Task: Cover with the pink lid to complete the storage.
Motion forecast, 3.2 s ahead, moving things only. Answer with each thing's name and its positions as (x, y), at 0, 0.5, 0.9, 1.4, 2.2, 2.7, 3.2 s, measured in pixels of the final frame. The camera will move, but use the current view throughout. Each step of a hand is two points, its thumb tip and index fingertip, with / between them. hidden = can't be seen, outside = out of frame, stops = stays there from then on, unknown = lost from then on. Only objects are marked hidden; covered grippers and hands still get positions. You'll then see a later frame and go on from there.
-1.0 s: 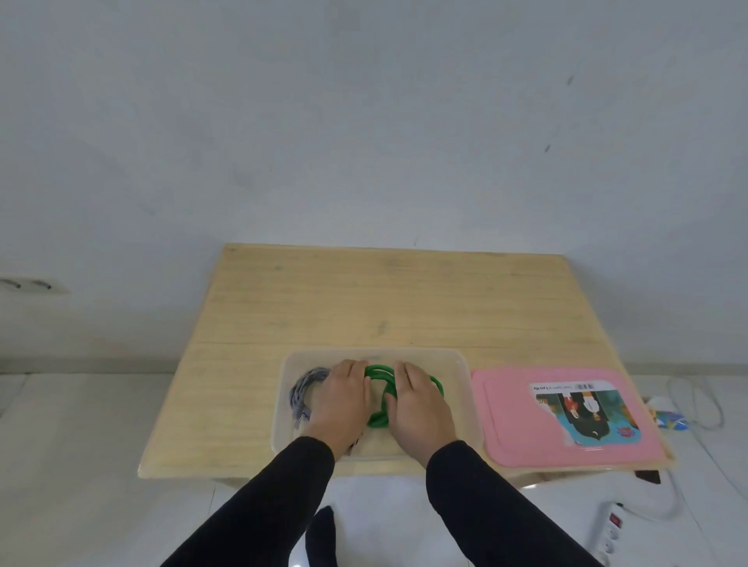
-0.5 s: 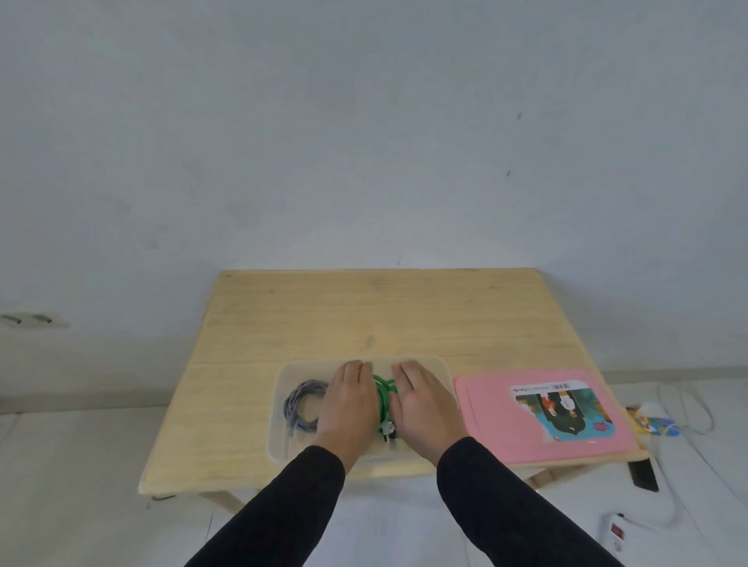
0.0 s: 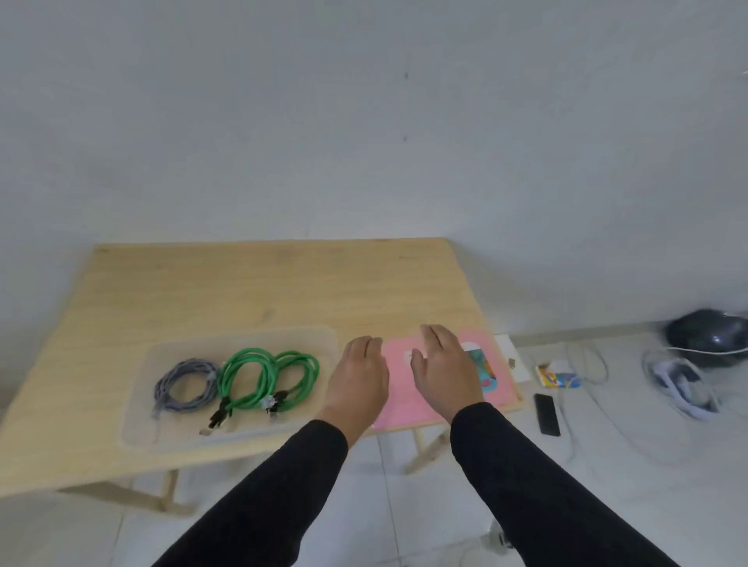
pink lid with picture label: (423, 379) (437, 376) (459, 358) (378, 323) (233, 384) (230, 380) (241, 325)
transparent storage box: (231, 388) (231, 388) (231, 388) (231, 388) (231, 388) (241, 435) (252, 376)
left hand: (376, 356)/(377, 337) (384, 397)/(370, 382) (405, 368)/(386, 348) (302, 333)/(286, 309) (146, 399)/(138, 372) (146, 401)/(144, 370) (161, 342)/(159, 318)
right hand: (419, 349)/(425, 327) (499, 383)/(500, 366) (515, 364)/(518, 349) (450, 330)/(455, 310) (319, 385)/(334, 363) (320, 382)/(328, 354) (325, 326)/(330, 304)

